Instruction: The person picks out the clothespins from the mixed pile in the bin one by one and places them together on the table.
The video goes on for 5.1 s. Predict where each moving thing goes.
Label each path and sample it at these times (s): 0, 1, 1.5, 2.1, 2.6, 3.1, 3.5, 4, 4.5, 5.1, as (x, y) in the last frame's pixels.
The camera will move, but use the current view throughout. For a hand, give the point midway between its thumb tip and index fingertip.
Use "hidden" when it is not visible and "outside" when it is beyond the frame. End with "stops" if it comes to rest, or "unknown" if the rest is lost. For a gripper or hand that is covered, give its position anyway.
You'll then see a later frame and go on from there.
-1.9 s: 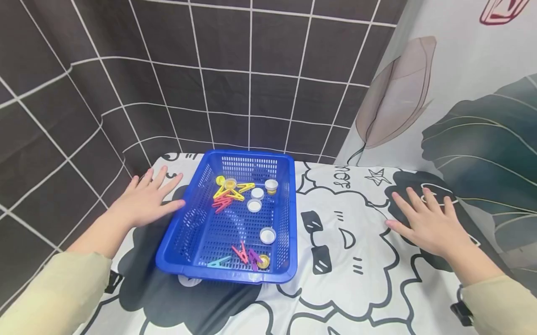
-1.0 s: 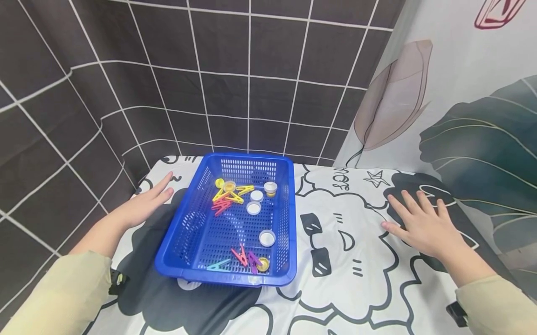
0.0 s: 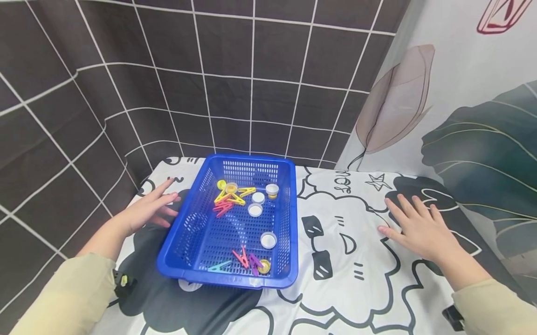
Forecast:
left hand: (175, 187) (179, 193) (184, 199) (188, 202) stops
right hand: (388, 214) (375, 210) (368, 207) (359, 204) (355, 203) (344, 203) (339, 204) (323, 205) (316, 207) (309, 207)

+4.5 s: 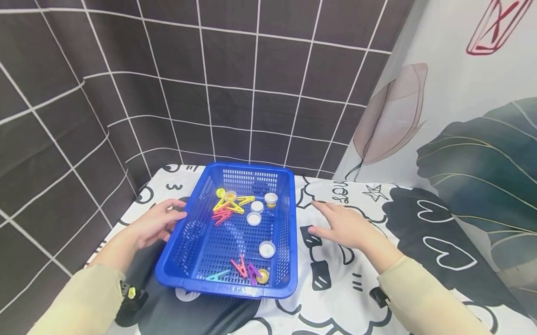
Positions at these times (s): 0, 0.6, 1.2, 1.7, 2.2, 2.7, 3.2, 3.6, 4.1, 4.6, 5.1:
right hand: (314, 215) (308, 215) (299, 215) (289, 217) (278, 219) (268, 221) (255, 228) (246, 238) (243, 244) (236, 252) (231, 269)

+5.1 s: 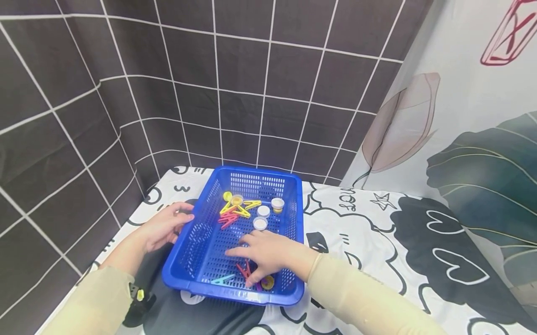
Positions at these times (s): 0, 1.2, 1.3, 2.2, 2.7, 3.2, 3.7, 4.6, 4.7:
right hand: (237, 272) (230, 278) (231, 275) (225, 280) (227, 283) (225, 287) (225, 289) stops

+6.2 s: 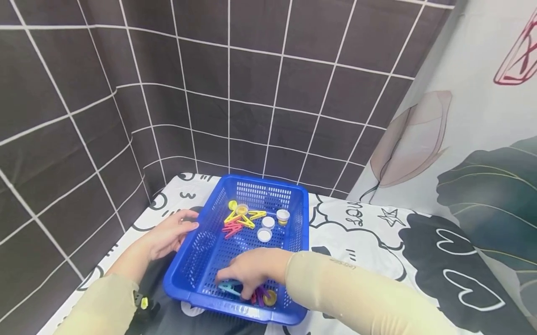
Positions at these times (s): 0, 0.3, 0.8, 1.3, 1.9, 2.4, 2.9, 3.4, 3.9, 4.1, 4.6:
teal clothespin: (229, 288) (231, 271) (246, 246) (260, 237) (282, 223) (299, 215) (316, 210) (323, 210) (327, 212) stops
right hand: (233, 295) (234, 279) (245, 252) (261, 241) (282, 227) (299, 218) (316, 212) (323, 212) (328, 213) (329, 215) (330, 218)

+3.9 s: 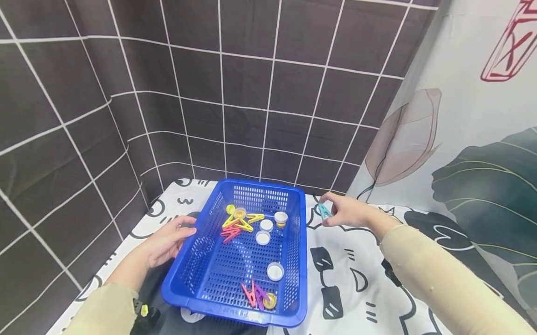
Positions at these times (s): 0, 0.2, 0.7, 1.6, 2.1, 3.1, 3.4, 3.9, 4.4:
teal clothespin: (324, 212) (325, 214) (325, 216) (325, 222) (324, 227) (319, 235) stops
right hand: (325, 214) (326, 215) (327, 218) (326, 226) (325, 230) (321, 239) stops

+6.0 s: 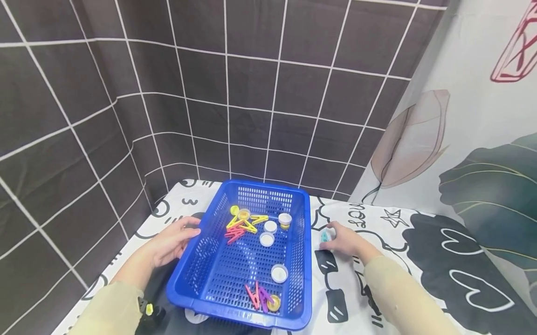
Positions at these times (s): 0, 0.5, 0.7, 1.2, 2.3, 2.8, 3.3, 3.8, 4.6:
right hand: (328, 237) (330, 225) (330, 222) (329, 213) (314, 207) (304, 210) (293, 212) (283, 215) (265, 235)

